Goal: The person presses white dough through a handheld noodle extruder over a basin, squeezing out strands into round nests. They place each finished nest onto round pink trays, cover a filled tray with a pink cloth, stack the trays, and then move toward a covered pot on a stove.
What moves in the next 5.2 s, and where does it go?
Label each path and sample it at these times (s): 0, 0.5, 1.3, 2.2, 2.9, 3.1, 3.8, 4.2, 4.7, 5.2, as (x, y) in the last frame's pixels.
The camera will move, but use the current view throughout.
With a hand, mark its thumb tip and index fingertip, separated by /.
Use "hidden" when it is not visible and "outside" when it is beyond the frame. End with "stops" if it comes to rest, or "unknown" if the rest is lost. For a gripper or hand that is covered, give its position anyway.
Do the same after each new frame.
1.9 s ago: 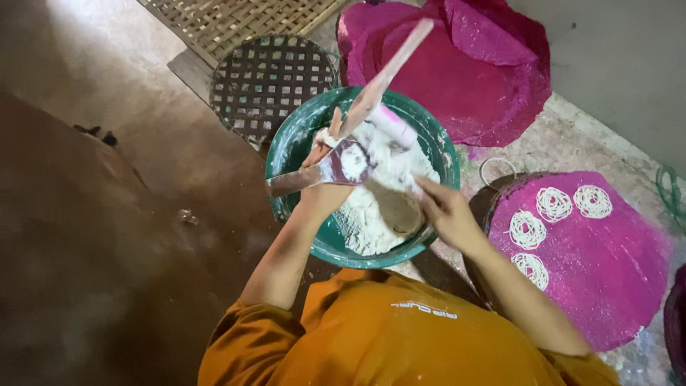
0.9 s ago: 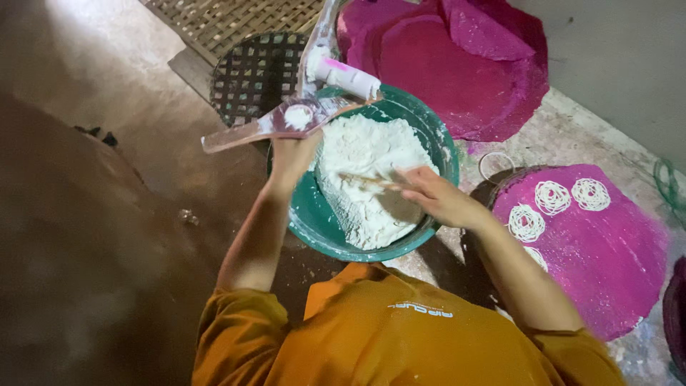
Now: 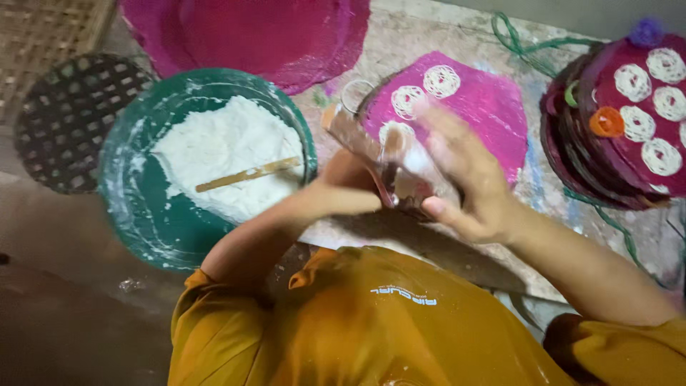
wooden noodle press: (399, 172) (568, 143) (455, 182) (436, 162) (442, 154) (448, 148) (452, 121) (454, 113) (456, 108) (481, 100)
round tray lined with pink cloth: (448, 127) (434, 140) (443, 142) stops
left hand: (397, 203)/(416, 163) (369, 166)/(345, 134) (367, 104)/(409, 94) (359, 97)/(377, 103) (385, 138)/(404, 151) (385, 146)/(391, 143) (372, 58)/(394, 72) (376, 57)/(395, 71) (384, 53)/(412, 59) (406, 124)/(405, 109)
right hand: (427, 209)/(444, 131) (543, 222)/(524, 179) (500, 196)/(473, 218) (466, 178)/(472, 216) (474, 171)/(470, 191) (476, 172)/(471, 186) (484, 137)/(486, 168) (483, 129)/(489, 154) (486, 122)/(490, 149) (504, 121)/(500, 144)

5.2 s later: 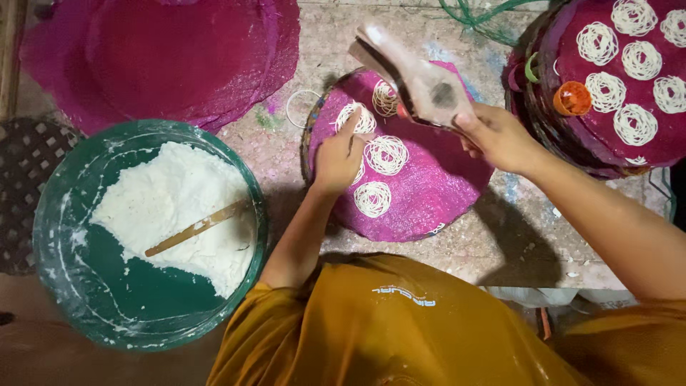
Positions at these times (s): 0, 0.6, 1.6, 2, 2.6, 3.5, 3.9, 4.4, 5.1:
wooden noodle press: (431, 94) (444, 111) (460, 104) (486, 83) outside (153, 232) (97, 250) (97, 247) (89, 268)
flat wooden dough spatula: (196, 228) (196, 228) (196, 228) (196, 228) (196, 228) (196, 228) (196, 228) (202, 225) (209, 221)
left hand: (358, 131)/(357, 110) (359, 42)/(381, 64) (410, 69)/(435, 86) (412, 97)/(415, 79) outside (177, 257)/(180, 247) (130, 265)/(118, 256) (119, 240)/(70, 234) (118, 261)/(73, 264)
right hand: (459, 115)/(460, 137) (475, 129)/(479, 150) (491, 125)/(496, 140) (506, 111)/(512, 106) (379, 343)/(364, 251) (124, 220)/(44, 211) (103, 242)/(70, 239) (118, 262)/(54, 284) (229, 202)/(216, 206)

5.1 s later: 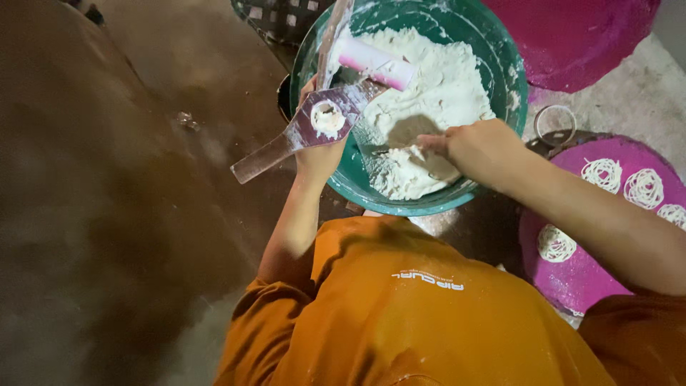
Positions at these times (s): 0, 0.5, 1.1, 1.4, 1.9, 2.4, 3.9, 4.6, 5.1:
wooden noodle press: (334, 96) (340, 97) (388, 139) (371, 125) (359, 83) (373, 54) (670, 353) outside (657, 320)
flat wooden dough spatula: (413, 148) (448, 194) (401, 154) (424, 150) (402, 76) (424, 122) (438, 132) stops
round tray lined with pink cloth: (611, 223) (611, 223) (611, 223) (611, 223) (611, 223) (611, 223) (611, 223) (589, 257) (608, 272)
left hand: (353, 113)/(332, 82) (357, 112)/(338, 79) (400, 174)/(410, 136) (379, 154)/(387, 107) (375, 113)/(363, 68) (384, 99)/(374, 43) (600, 320)/(647, 290) (550, 187)/(562, 155) (663, 186)/(679, 212)
right hand: (449, 153)/(430, 143) (476, 199)/(462, 191) (421, 178)/(424, 165) (508, 175)/(497, 163) (461, 139)/(449, 105) (434, 136)/(428, 104) outside/(641, 354) outside (672, 365)/(613, 379)

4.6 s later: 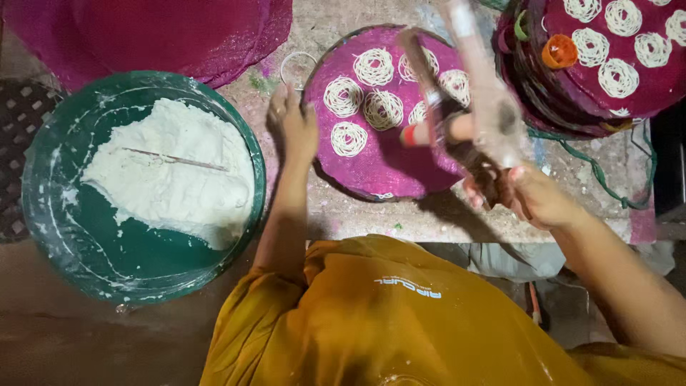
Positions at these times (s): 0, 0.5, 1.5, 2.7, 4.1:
wooden noodle press: (472, 127) (414, 123) (405, 108) (452, 142) (480, 118)
left hand: (313, 103)/(295, 77) (313, 51)/(338, 55) (313, 44)/(336, 45) (356, 65)/(382, 89) (408, 137)/(411, 126)
right hand: (511, 170)/(468, 168) (455, 139)/(461, 177) (440, 129)/(447, 151) (486, 166)/(490, 195) (509, 151)/(505, 161)

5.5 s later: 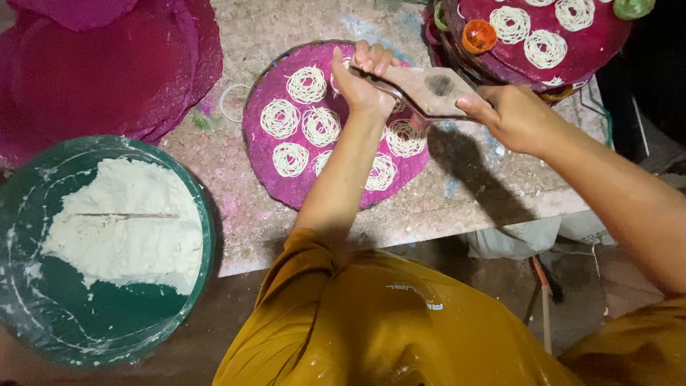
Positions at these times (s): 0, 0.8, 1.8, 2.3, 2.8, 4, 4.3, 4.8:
wooden noodle press: (429, 90) (504, 126) (474, 171) stops
round tray lined with pink cloth: (337, 127) (337, 127) (338, 113) outside outside outside stops
left hand: (337, 41)/(359, 61) (314, 137)/(315, 115) (261, 152)/(253, 133) (360, 22)/outside outside (368, 232)/(368, 211) (344, 219)/(334, 201) (348, 209)/(337, 197)
right hand: (462, 101)/(475, 113) (505, 162)/(508, 163) (409, 149)/(409, 129) (566, 84)/(572, 62) (608, 64)/(616, 42) (588, 274)/(598, 264) (622, 212)/(630, 198) (563, 144)/(598, 117)

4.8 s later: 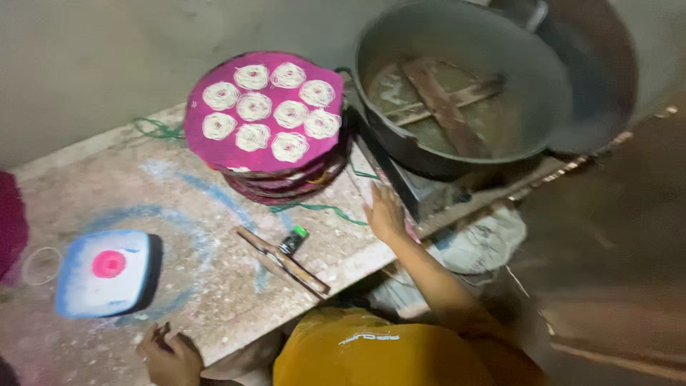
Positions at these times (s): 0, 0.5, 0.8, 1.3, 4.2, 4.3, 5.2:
round tray lined with pink cloth: (265, 113) (265, 113) (265, 113) (265, 113) (415, 65) (415, 64) (353, 70)
stack of pink-lined noodle trays: (281, 174) (281, 174) (281, 174) (281, 174) (423, 137) (424, 137) (385, 138)
green rope sling: (327, 210) (327, 210) (363, 227) (322, 175) (499, 87) (497, 95) (431, 147)
large metal pot lid: (595, 80) (595, 80) (595, 80) (595, 80) (595, 80) (595, 80) (485, 65)
left hand: (168, 331)/(154, 322) (188, 138)/(189, 139) (200, 126)/(184, 140) (132, 31)/(149, 45) unknown
right hand: (361, 204)/(373, 177) (367, 187)/(373, 179) (382, 205)/(385, 201) (350, 156)/(348, 152) (554, 4)/(541, 6) (553, 14)/(542, 12) (508, 4)/(501, 16)

